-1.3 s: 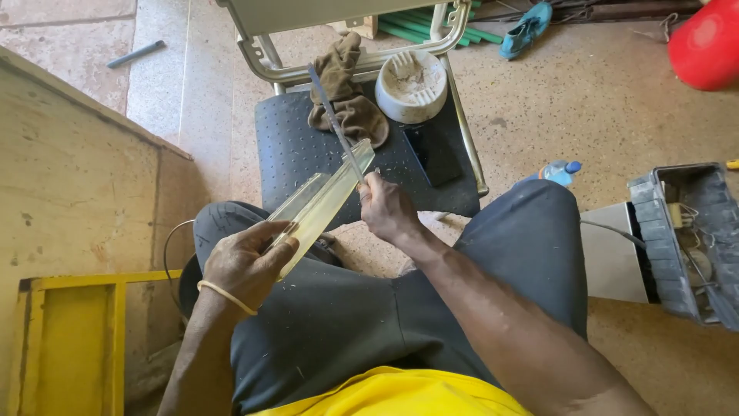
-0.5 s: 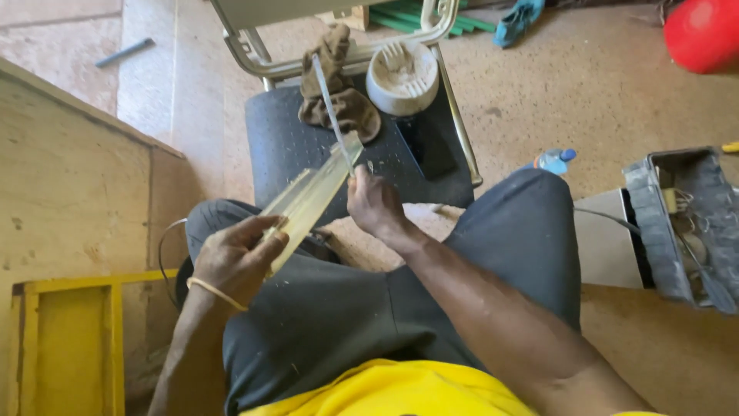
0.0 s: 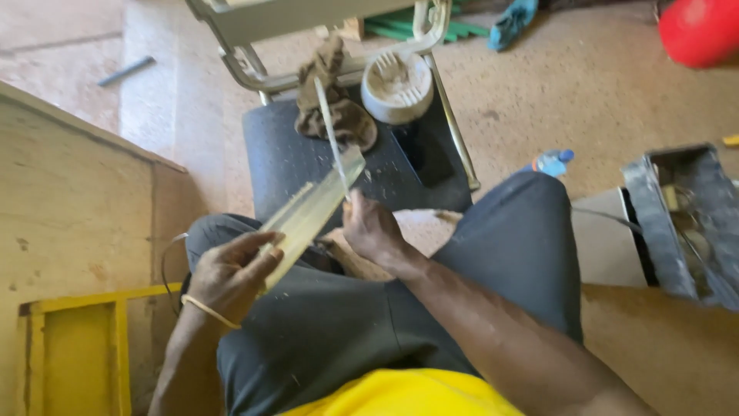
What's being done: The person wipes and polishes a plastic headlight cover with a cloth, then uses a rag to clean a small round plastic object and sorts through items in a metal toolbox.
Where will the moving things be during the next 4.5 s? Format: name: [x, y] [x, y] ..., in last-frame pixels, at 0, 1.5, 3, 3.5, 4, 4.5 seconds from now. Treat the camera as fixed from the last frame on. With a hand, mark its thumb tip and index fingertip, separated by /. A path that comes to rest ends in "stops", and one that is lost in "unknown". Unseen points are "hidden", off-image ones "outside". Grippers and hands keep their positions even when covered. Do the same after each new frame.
clear plastic headlight cover: [304, 217] [246, 230] [252, 235] [268, 238] [125, 272] [185, 338]
thin metal hacksaw blade: [331, 136] [394, 128] hidden [317, 173] [335, 118] [317, 130]
left hand: [280, 256]/[279, 237] [159, 240]/[177, 232] [187, 252]/[208, 249] [217, 252]/[229, 257] [72, 337]/[71, 308] [182, 371]/[176, 350]
right hand: [345, 208]/[349, 212] [385, 154]/[387, 153] [371, 149]/[371, 156] [331, 222]/[325, 215] [362, 183]/[351, 174] [350, 195]/[342, 186]

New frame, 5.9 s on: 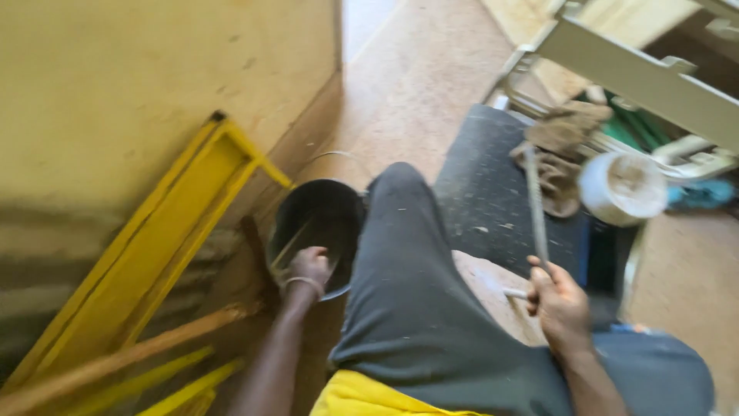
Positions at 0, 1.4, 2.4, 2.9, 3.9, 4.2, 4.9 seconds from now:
clear plastic headlight cover: [303, 251] hidden [320, 255] stops
thin metal hacksaw blade: [536, 208] [536, 228] stops
black smartphone: [603, 257] [620, 247] [550, 225] [514, 240] [615, 250] [610, 264] [610, 264]
left hand: [320, 259]/[325, 250] [592, 215]/[591, 206] [502, 242]/[507, 239] [500, 256]/[511, 258] [619, 191]/[601, 181] [624, 158]/[589, 160] [644, 163]/[598, 126]
right hand: [538, 270]/[530, 259] [605, 254]/[638, 255] [538, 251]/[561, 221] [495, 272]/[533, 226] [607, 241]/[625, 244] [671, 208]/[667, 208] [664, 202]/[648, 194]

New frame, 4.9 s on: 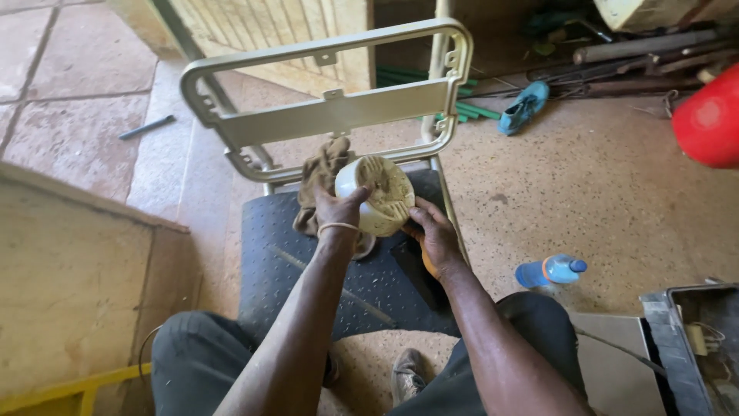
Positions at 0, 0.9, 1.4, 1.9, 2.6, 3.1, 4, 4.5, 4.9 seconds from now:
round white plastic dish: [376, 195] [22, 311] [49, 277] [227, 272] [263, 267] [273, 276] [288, 278] [291, 272] [279, 278]
brown cloth rag: [320, 188] [320, 188] [320, 188] [323, 189] [285, 274] [296, 263] [311, 280] [330, 273] [341, 270]
left hand: [371, 187]/[327, 175] outside [65, 273]/outside [211, 283]/[197, 277] [215, 267]/[253, 286] [225, 267]/[259, 281] [249, 252]/[279, 263] [255, 255]/[283, 265] [236, 261]/[269, 265]
right hand: [411, 205]/[412, 194] [338, 306]/[336, 299] [336, 297]/[335, 288] [343, 211]/[347, 204] [255, 277]/[271, 272] [295, 255]/[311, 246] [271, 235]/[277, 221] [295, 235]/[291, 228] [299, 221]/[310, 231]

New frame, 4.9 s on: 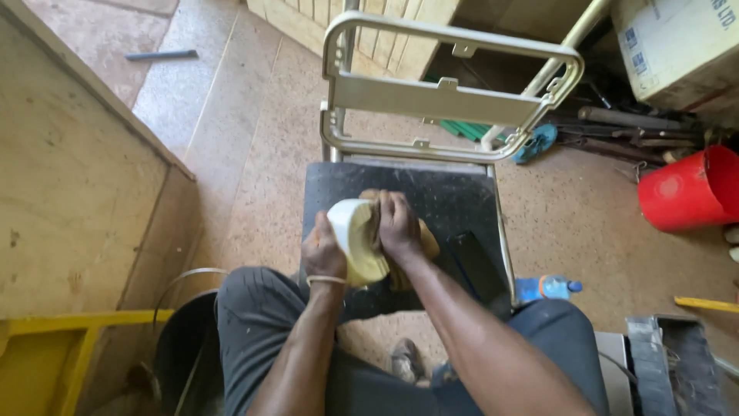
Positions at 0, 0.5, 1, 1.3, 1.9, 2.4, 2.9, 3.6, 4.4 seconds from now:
round white plastic dish: [357, 240] [354, 247] [353, 241] [353, 233] [357, 233] [359, 237] [357, 238] [353, 235] [352, 223]
brown cloth rag: [420, 244] [424, 249] [424, 247] [417, 245] [416, 250] [414, 254] [439, 321] [424, 302] [420, 282]
left hand: [324, 214]/[341, 226] [323, 217]/[337, 231] [323, 208]/[332, 230] [314, 210]/[318, 239] [314, 210]/[324, 236] [324, 207]/[335, 230] [322, 206]/[332, 229] [308, 215]/[324, 233] [315, 208]/[340, 221]
right hand: [384, 190]/[382, 203] [372, 229]/[373, 221] [373, 239]/[370, 240] [342, 241]/[337, 240] [347, 252]/[343, 249] [359, 263]/[363, 265] [402, 290]/[403, 291] [380, 266]/[385, 262] [391, 219]/[402, 212]

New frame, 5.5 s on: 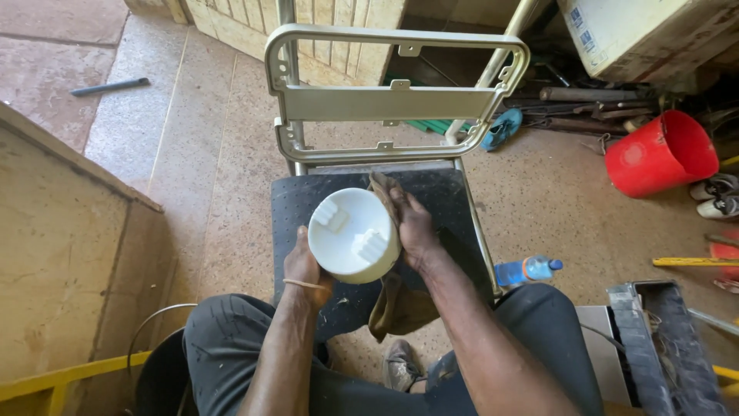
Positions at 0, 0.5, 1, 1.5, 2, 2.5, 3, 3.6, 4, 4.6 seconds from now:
round white plastic dish: [353, 235] [323, 218] [338, 239] [339, 234] [340, 231] [350, 252] [338, 244] [325, 238] [314, 241] [308, 238]
brown cloth rag: [398, 295] [360, 226] [387, 294] [314, 219] [383, 285] [382, 249] [358, 235] [384, 281] [388, 279] [372, 262]
left hand: [301, 228]/[323, 239] [281, 212]/[318, 205] [296, 218]/[319, 212] [357, 252]/[327, 235] [354, 253]/[322, 237] [391, 272]/[385, 265] [330, 238]/[343, 237] [304, 219]/[328, 220] [269, 232]/[294, 231] [295, 230]/[291, 239]
right hand: [392, 191]/[383, 190] [341, 226]/[339, 227] [374, 183]/[365, 189] [298, 247]/[308, 228] [331, 185]/[314, 193] [386, 209]/[378, 202] [343, 222]/[341, 198] [321, 241]/[344, 248] [342, 286]/[359, 248] [293, 244]/[321, 211]

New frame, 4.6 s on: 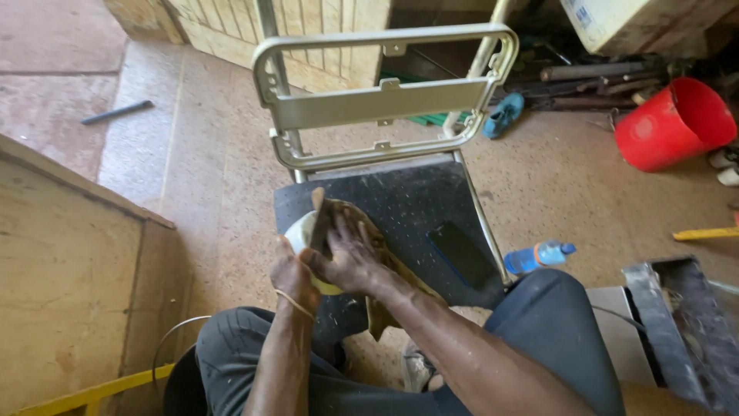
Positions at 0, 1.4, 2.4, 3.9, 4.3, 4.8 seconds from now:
round white plastic dish: [312, 246] [324, 250] [332, 251] [339, 241] [327, 247] [330, 251]
brown cloth rag: [375, 266] [384, 281] [385, 283] [330, 255] [350, 258] [363, 266]
left hand: [298, 240]/[296, 248] [286, 236]/[300, 251] [284, 238]/[304, 243] [286, 220]/[301, 246] [280, 238]/[307, 252] [290, 234]/[300, 247]
right hand: [294, 255]/[321, 218] [357, 234]/[360, 221] [388, 226]/[383, 234] [272, 311]/[286, 232] [310, 325]/[324, 249] [321, 299]/[359, 249]

